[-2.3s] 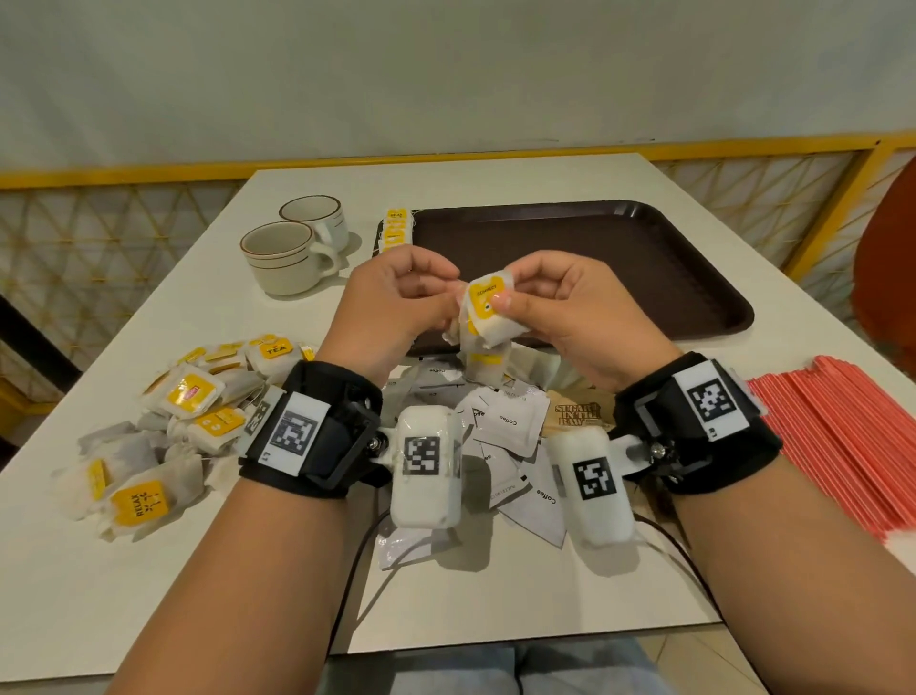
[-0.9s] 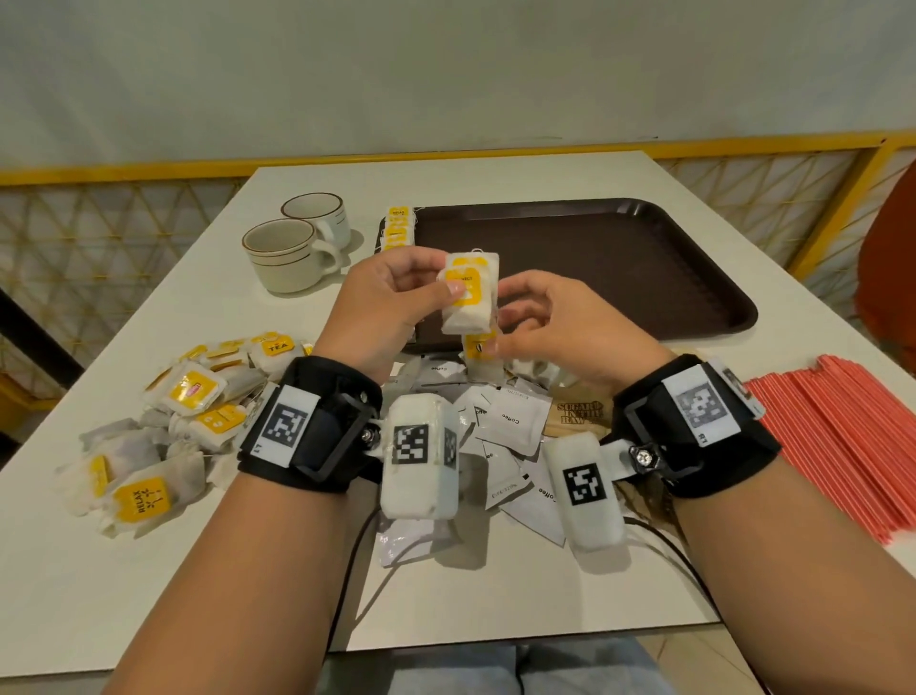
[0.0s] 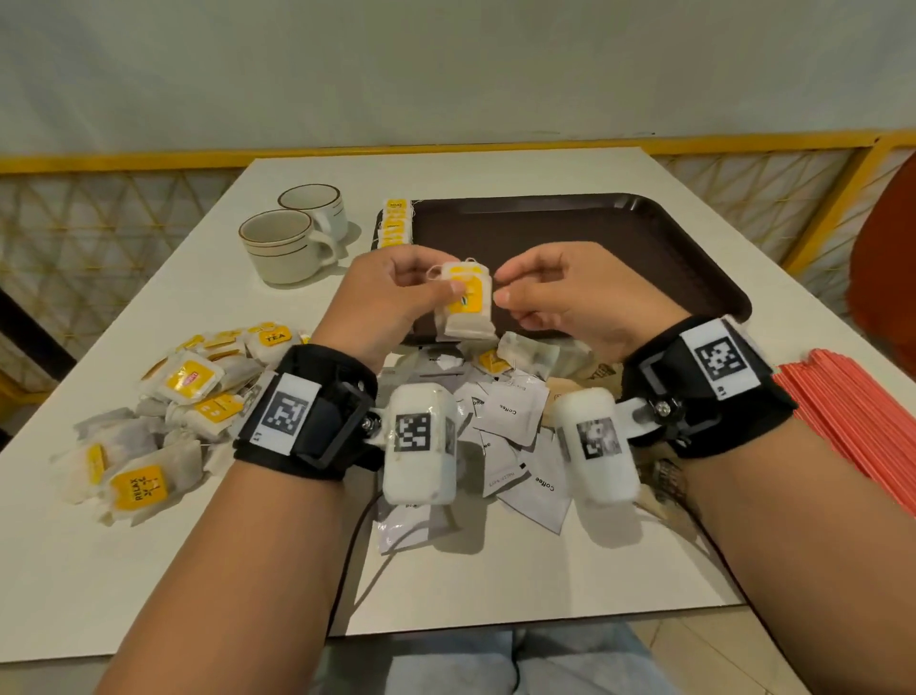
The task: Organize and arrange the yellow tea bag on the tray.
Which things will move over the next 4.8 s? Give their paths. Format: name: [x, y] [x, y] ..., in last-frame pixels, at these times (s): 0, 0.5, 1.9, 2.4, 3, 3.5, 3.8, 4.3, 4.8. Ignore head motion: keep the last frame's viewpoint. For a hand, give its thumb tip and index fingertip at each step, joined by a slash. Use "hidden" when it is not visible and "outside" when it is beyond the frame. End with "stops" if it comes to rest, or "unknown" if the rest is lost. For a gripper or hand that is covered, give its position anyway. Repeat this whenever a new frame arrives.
stack of yellow-tagged tea bags: [465, 299] [445, 288] [451, 296] [463, 298] [471, 295] [469, 293] [457, 226] [441, 196] [430, 203]
white tea bag with yellow tag: [515, 355] [500, 356] [517, 277] [492, 282] [489, 280] [523, 281] [489, 178] [441, 161] [434, 163]
left hand: [464, 288]/[462, 266] [437, 276]/[438, 257] [445, 282]/[444, 264] [464, 278]/[459, 264] [446, 276]/[474, 265] [448, 278]/[478, 270] [448, 205]/[466, 184] [421, 182]/[432, 175] [419, 198]/[421, 188]
right hand: [496, 296]/[494, 281] [508, 368]/[490, 334] [528, 296]/[504, 265] [498, 294]/[495, 287] [496, 338]/[495, 302] [514, 269]/[505, 250] [483, 207]/[470, 176] [452, 196]/[449, 182] [449, 204]/[445, 193]

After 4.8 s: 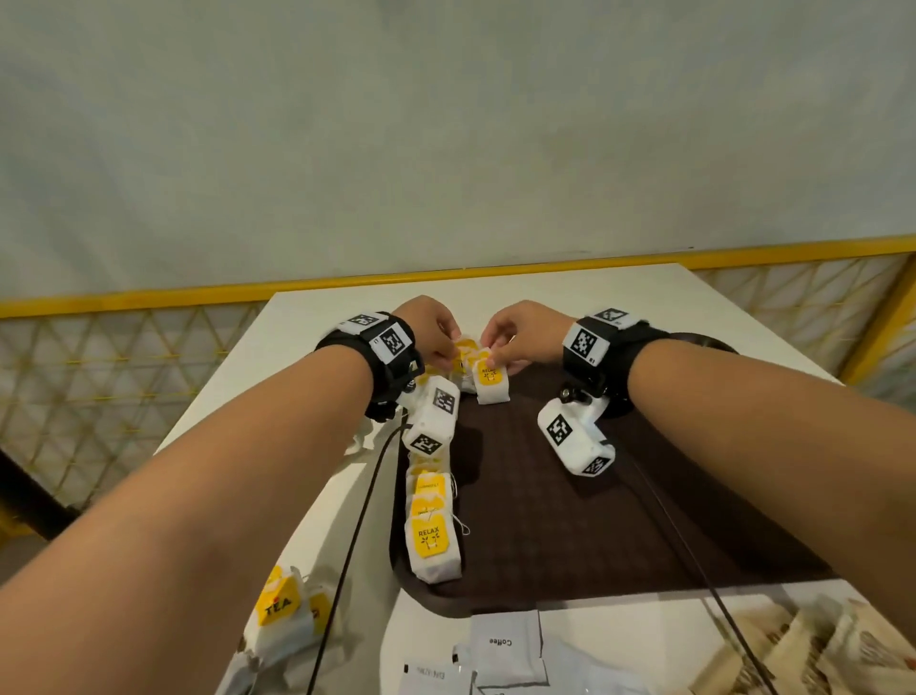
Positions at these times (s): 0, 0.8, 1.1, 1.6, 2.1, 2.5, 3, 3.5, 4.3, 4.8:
stack of yellow-tagged tea bags: [468, 363] [470, 364] [463, 378] stops
white tea bag with yellow tag: [491, 380] [499, 404] stops
left hand: [454, 357]/[457, 347] [443, 337]/[451, 337] [453, 354]/[454, 346] [467, 360]/[466, 357] [443, 344]/[450, 338] [444, 341]/[453, 340] [447, 334]/[447, 336] [440, 324]/[439, 324] [459, 355]/[453, 349] [452, 348]/[445, 350]
right hand: [490, 364]/[484, 351] [476, 369]/[468, 362] [466, 374]/[456, 365] [474, 354]/[485, 335] [473, 359]/[459, 340] [460, 365]/[468, 342] [463, 365]/[467, 342] [470, 366]/[471, 348] [477, 370]/[477, 350] [461, 384]/[466, 350]

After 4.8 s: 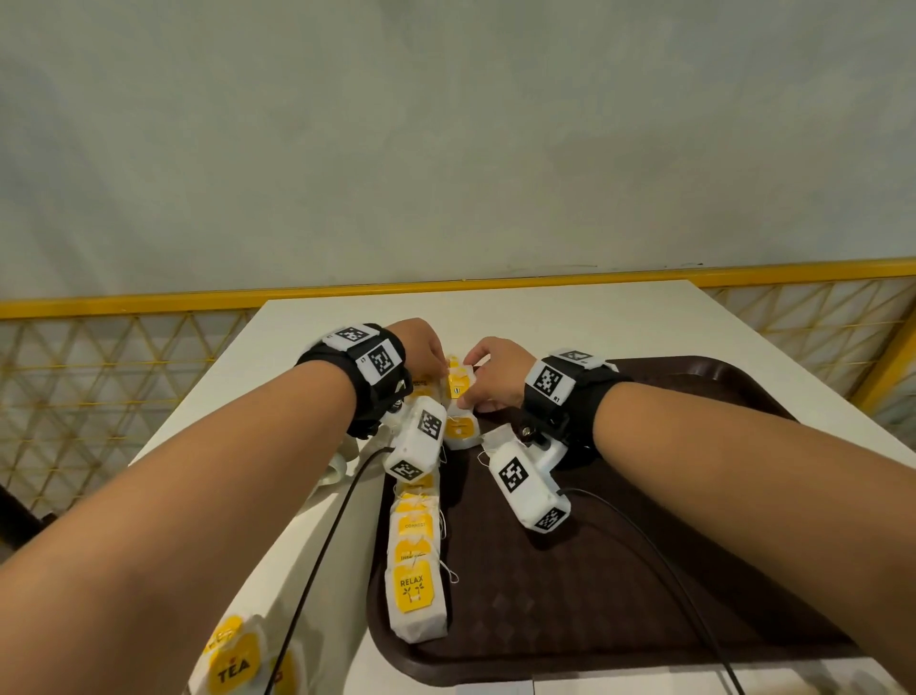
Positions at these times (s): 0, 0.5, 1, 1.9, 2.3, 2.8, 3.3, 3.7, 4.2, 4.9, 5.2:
white tea bag with yellow tag: [498, 441] [498, 441] [498, 441] [505, 460] [496, 472] [481, 452] [452, 425] [460, 437] stops
left hand: [448, 367]/[440, 368] [447, 360]/[434, 358] [450, 384]/[445, 376] [461, 405]/[458, 397] [450, 392]/[448, 370] [455, 433]/[458, 413] [449, 407]/[453, 405] [458, 410]/[463, 409] [447, 407]/[451, 403] [426, 393]/[413, 367] [426, 384]/[421, 357]
right hand: [456, 407]/[462, 370] [463, 402]/[472, 371] [467, 414]/[475, 403] [500, 466]/[507, 439] [486, 447]/[490, 431] [473, 434]/[481, 427] [482, 403]/[475, 398] [479, 443]/[477, 424] [461, 453]/[479, 428] [474, 436]/[461, 426] [484, 431]/[471, 434]

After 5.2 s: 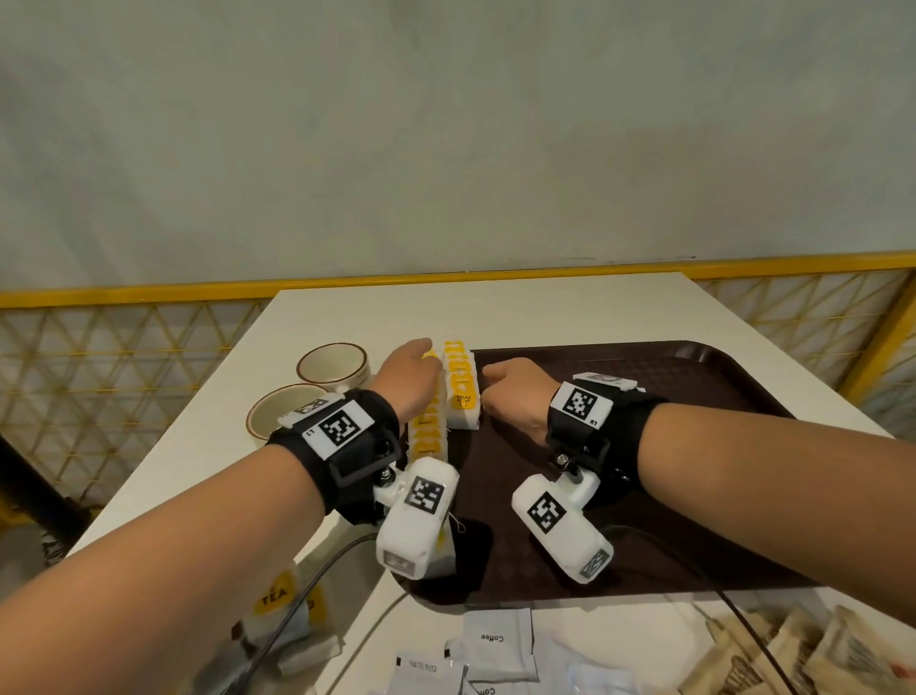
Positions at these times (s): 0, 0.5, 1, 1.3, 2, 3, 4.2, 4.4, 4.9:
small bunch of yellow-tagged tea bags: hidden hidden hidden hidden hidden [263, 616] [496, 447] [505, 495] [471, 526]
tea bag with yellow and red tag: hidden hidden hidden hidden hidden hidden [556, 529] [585, 555] [600, 574]
left hand: [434, 362]/[429, 339] [441, 366]/[450, 359] [473, 375]/[463, 372] [463, 377]/[462, 378] [437, 323]/[442, 354] outside/[200, 609] [472, 449]/[478, 417] [484, 483]/[503, 480] [458, 515]/[478, 524]
right hand: [486, 406]/[475, 409] [464, 399]/[477, 395] [463, 417]/[481, 399] [472, 421]/[481, 405] [464, 382]/[446, 374] outside/[227, 579] [501, 466]/[502, 470] [513, 503]/[518, 510] [535, 496]/[515, 493]

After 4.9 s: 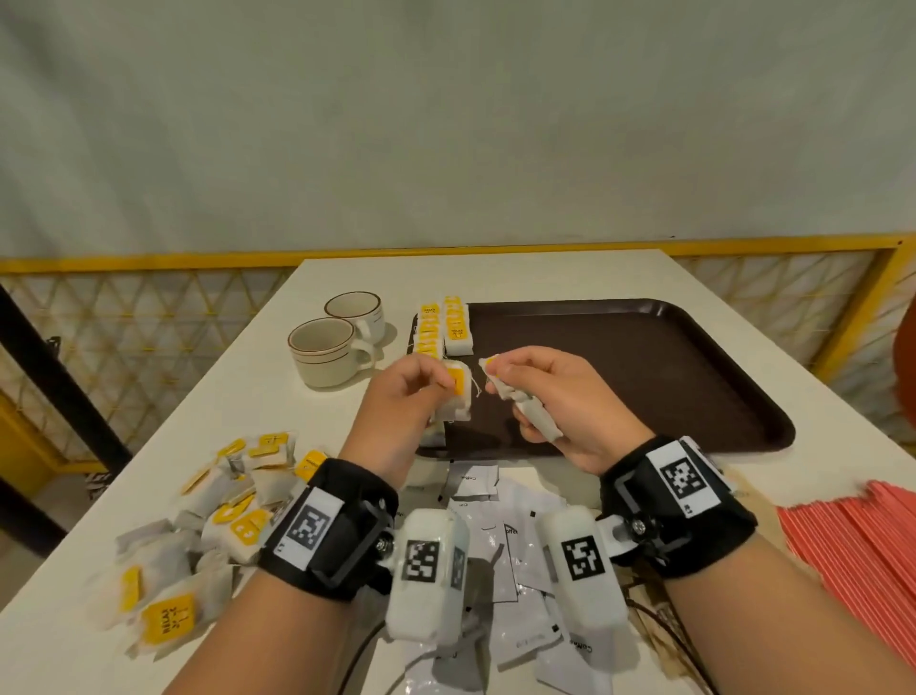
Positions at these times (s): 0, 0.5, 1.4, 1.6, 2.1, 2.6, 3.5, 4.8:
small bunch of yellow-tagged tea bags: [454, 390] [460, 406] [476, 398] [442, 383] [474, 401] [460, 406] [467, 414] [460, 410]
tea bag with yellow and red tag: [540, 417] [519, 433] [536, 437] [552, 437] [528, 442] [536, 438] [482, 519] [482, 519]
left hand: [446, 388]/[457, 381] [468, 382]/[480, 384] [462, 386]/[475, 380] [439, 378]/[439, 344] [461, 383]/[473, 372] [452, 393]/[467, 393] [463, 397]/[480, 393] [458, 395]/[458, 381]
right hand: [498, 369]/[485, 369] [478, 386]/[476, 381] [478, 388]/[481, 383] [488, 392]/[491, 386] [481, 390]/[490, 388] [499, 361]/[502, 383] [489, 391]/[488, 386] [479, 415]/[488, 396]

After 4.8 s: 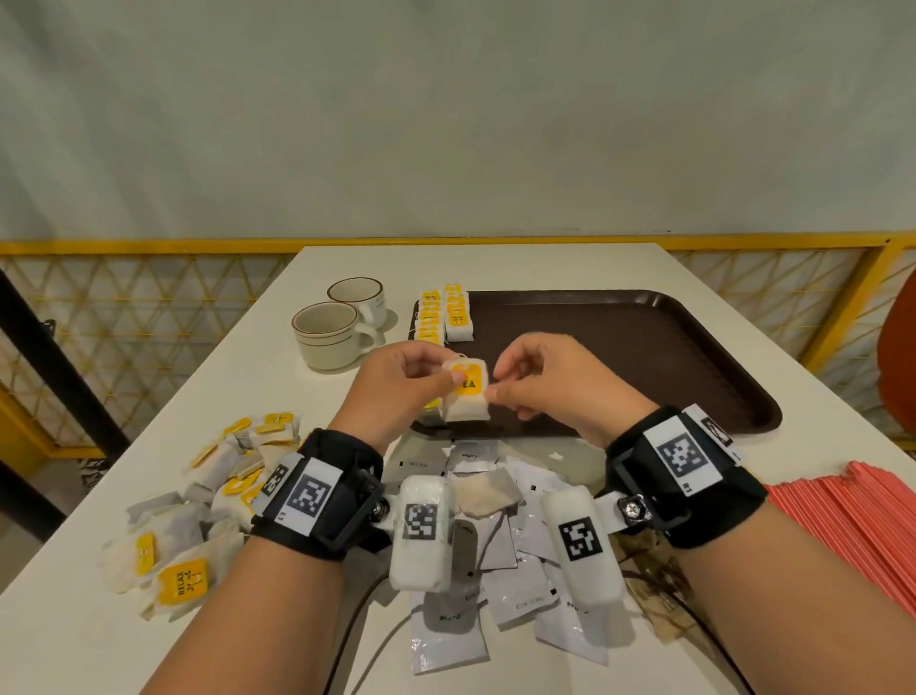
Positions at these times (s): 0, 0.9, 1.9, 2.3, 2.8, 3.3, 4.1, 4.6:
small bunch of yellow-tagged tea bags: [464, 388] [462, 340] [466, 327] [467, 329] [464, 331] stops
tea bag with yellow and red tag: [484, 493] [507, 357] [463, 359] stops
left hand: [462, 375]/[463, 361] [454, 329]/[452, 320] [454, 314]/[459, 315] [453, 309]/[459, 308] [453, 312]/[454, 312] [451, 314]/[445, 319] [447, 326]/[437, 327] [443, 326]/[438, 327]
right hand: [482, 394]/[491, 376] [515, 351]/[507, 340] [474, 336]/[480, 324] [481, 337]/[478, 323] [474, 334]/[477, 323] [474, 349]/[480, 331] [472, 343]/[473, 341] [474, 340]/[470, 334]

